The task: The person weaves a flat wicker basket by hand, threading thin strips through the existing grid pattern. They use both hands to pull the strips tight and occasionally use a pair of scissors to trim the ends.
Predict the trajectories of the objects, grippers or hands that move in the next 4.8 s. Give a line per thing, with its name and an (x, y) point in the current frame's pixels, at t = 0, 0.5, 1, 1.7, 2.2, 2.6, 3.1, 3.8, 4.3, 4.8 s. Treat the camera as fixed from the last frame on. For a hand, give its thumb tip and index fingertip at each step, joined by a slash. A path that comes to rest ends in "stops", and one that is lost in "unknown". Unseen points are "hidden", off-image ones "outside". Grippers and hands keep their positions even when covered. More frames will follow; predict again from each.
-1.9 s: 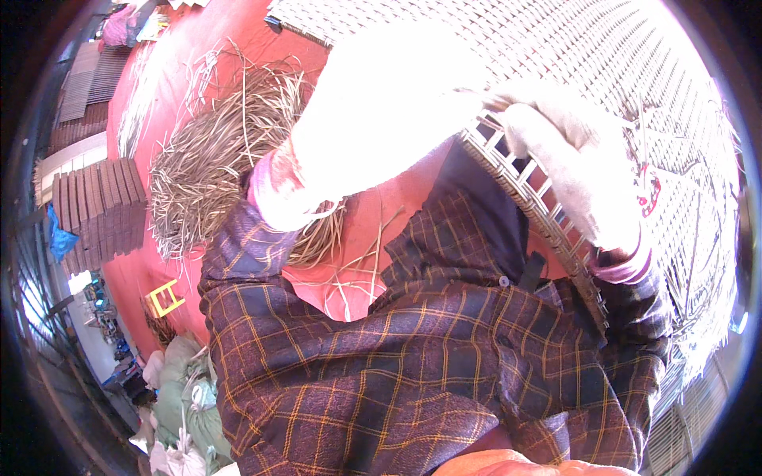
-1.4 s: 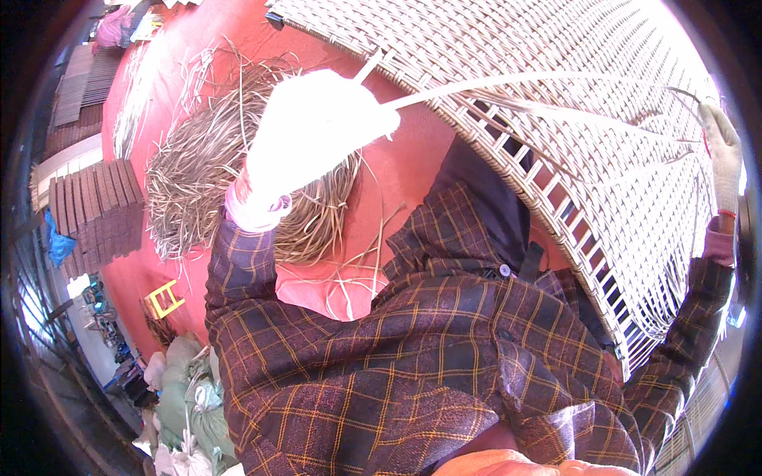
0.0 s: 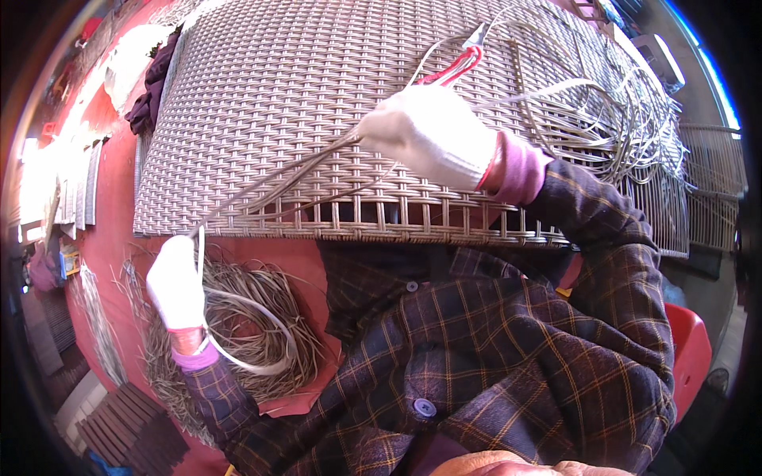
red-handled scissors: (469, 50) (469, 50) (469, 50) (469, 50) (456, 88) (314, 217) (293, 234) (269, 236) (308, 222) (314, 239)
long flat wicker strip: (283, 357) (287, 328) (208, 243) (272, 290) (265, 272) (298, 308) (261, 283) (293, 290) stops
bunch of partly woven wicker strands: (357, 137) (377, 116) (373, 120) (362, 137) stops
left hand: (186, 249)/(188, 241) (261, 228)/(262, 205) (290, 209)/(297, 185) (247, 214)/(257, 197) (236, 208)/(243, 192) (227, 216)/(224, 200) (231, 222)/(227, 207) (232, 225)/(222, 212) stops
right hand: (371, 140)/(376, 136) (308, 209)/(308, 199) (320, 195)/(326, 188) (482, 36)/(479, 53) (487, 71)/(478, 79) (357, 189)/(360, 191) (320, 200)/(312, 207) (297, 195)/(290, 199) (335, 189)/(331, 188) (357, 232)/(354, 235)

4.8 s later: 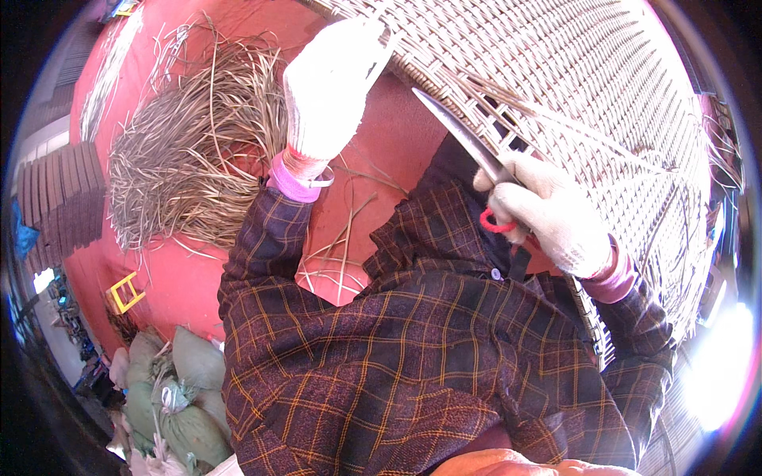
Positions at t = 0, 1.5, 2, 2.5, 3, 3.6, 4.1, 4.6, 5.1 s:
red-handled scissors: (488, 162) (468, 156) (477, 175) (500, 190) (484, 177) (475, 157) stops
long flat wicker strip: (371, 178) (350, 111) (360, 133) (382, 155) (405, 160) (403, 154) (399, 165) (395, 169) (405, 166)
left hand: (365, 58)/(384, 35) (318, 18)/(322, 16) (322, 37)/(342, 18) (330, 52)/(345, 33) (421, 108)/(438, 99) (443, 117)/(465, 100) (460, 113)/(465, 107) (460, 112)/(459, 105) (459, 112)/(475, 107)
right hand: (501, 192)/(483, 187) (487, 141)/(485, 105) (493, 163)/(480, 114) (516, 174)/(502, 133) (499, 171)/(499, 147) (486, 151)/(493, 134) (484, 159)/(490, 131) (473, 153)/(487, 137) (474, 146)/(489, 130)

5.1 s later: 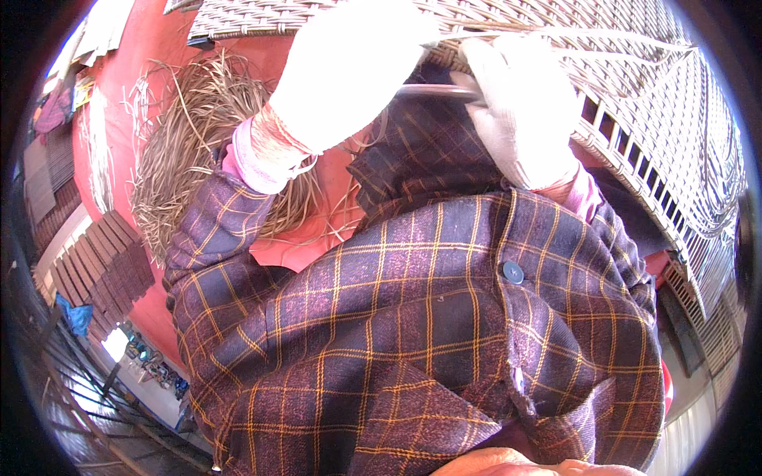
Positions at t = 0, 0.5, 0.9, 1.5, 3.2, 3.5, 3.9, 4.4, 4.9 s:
red-handled scissors: (458, 93) (453, 87) (456, 87) (530, 146) hidden hidden hidden hidden hidden
long flat wicker strip: (376, 133) (372, 144) (393, 141) (401, 137) (428, 74) (426, 142) (434, 140) (437, 130) (374, 182)
left hand: (416, 46)/(432, 32) (417, 46)/(428, 36) (421, 54)/(442, 35) (430, 61)/(449, 46) (549, 111)/(555, 98) (379, 22)/(393, 3) (396, 21)/(413, 1) (466, 7)/outside outside
right hand: (459, 75)/(467, 52) (461, 77)/(463, 48) (472, 79)/(469, 49) (549, 124)/(547, 100) (577, 121)/(580, 109) (549, 108)/(556, 91) (516, 147)/(520, 139) (600, 160)/(597, 145) (589, 135)/(587, 122)

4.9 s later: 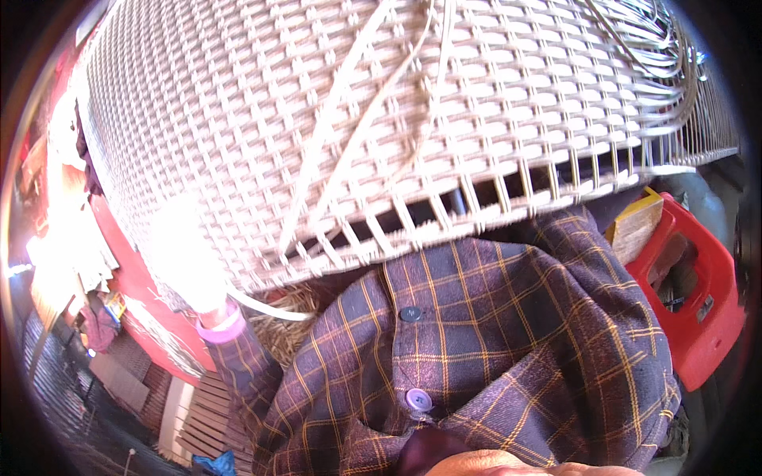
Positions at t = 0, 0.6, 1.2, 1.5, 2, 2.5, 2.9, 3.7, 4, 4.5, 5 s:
red-handled scissors: hidden hidden hidden hidden hidden hidden (501, 214) (436, 298) (368, 306) (304, 266) (302, 272)
long flat wicker strip: (286, 314) (267, 322) (268, 324) (273, 322) (264, 329) (273, 329) (286, 319) (289, 350) (294, 337) (296, 340) (302, 328)
left hand: (179, 222)/(175, 202) (179, 228)/(192, 230) (176, 227)/(191, 232) (179, 223)/(191, 225) (192, 219)/(194, 242) (183, 205)/(187, 217) (168, 218)/(162, 200) (203, 325)/(197, 300) (226, 304)/(220, 284) (234, 298)/(226, 287) (242, 283)/(235, 270)
right hand: (458, 82)/(450, 69) (441, 78)/(434, 70) (436, 79)/(432, 74) (434, 84)/(430, 80) (428, 82)/(425, 81) (416, 121)/(412, 122) (499, 208)/(495, 211) (457, 319)/(437, 302) (369, 324)/(371, 311) (348, 282)/(310, 260) (331, 288)/(300, 254)

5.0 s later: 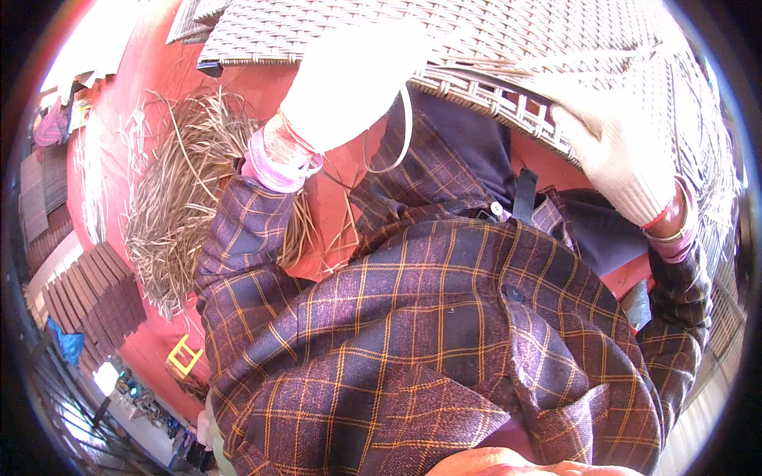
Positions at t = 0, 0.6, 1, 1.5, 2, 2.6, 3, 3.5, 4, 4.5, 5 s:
red-handled scissors: (526, 93) (497, 79) (486, 94) (457, 72) (443, 64) (443, 65) (446, 54) (467, 52) (480, 66) (502, 36) (502, 36)
long flat wicker strip: (398, 162) (391, 166) (393, 166) (394, 163) (393, 163) (498, 179) (410, 164) (467, 171) (495, 151) (593, 44) (607, 258)
left hand: (402, 67)/(423, 49) (341, 42)/(353, 28) (344, 43)/(357, 30) (306, 61)/(323, 41) (324, 66)/(358, 43) (376, 122)/(409, 95) (372, 49)/(396, 27) (401, 50)/(416, 33) (352, 41)/(384, 16) (337, 43)/(371, 15) (313, 31)/(324, 6)
right hand: (560, 114)/(540, 83) (536, 122)/(517, 89) (500, 110)/(492, 124) (454, 79)/(458, 98) (458, 94)/(448, 86) (451, 75)/(445, 82) (460, 70)/(452, 67) (473, 47)/(452, 22) (494, 60)/(478, 50) (707, 133)/(702, 118) (716, 166)/(710, 153)

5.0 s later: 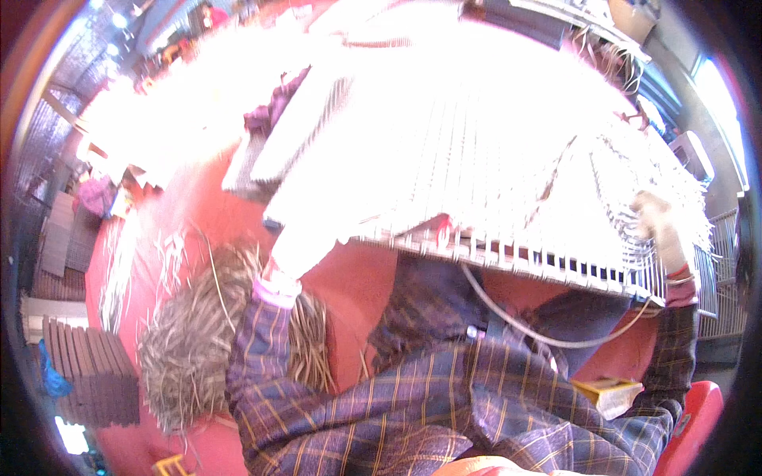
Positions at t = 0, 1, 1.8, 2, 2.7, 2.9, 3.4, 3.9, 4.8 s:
long flat wicker strip: (560, 343) (264, 361) (183, 372) (284, 382) (315, 325) stops
left hand: (336, 222)/(342, 204) (293, 201)/(287, 199) (420, 266)/(424, 252) (370, 244)/(374, 233) (366, 225)/(383, 211) (356, 226)/(373, 216) (358, 228)/(373, 216) (362, 226)/(370, 217) (369, 231)/(380, 221)
right hand: (645, 207)/(639, 202) (523, 227)/(527, 235) (450, 267)/(448, 268) (474, 246)/(480, 246) (438, 206)/(440, 200) (431, 214)/(436, 207) (427, 228)/(430, 225) (429, 242)/(429, 246) (424, 228)/(423, 239)

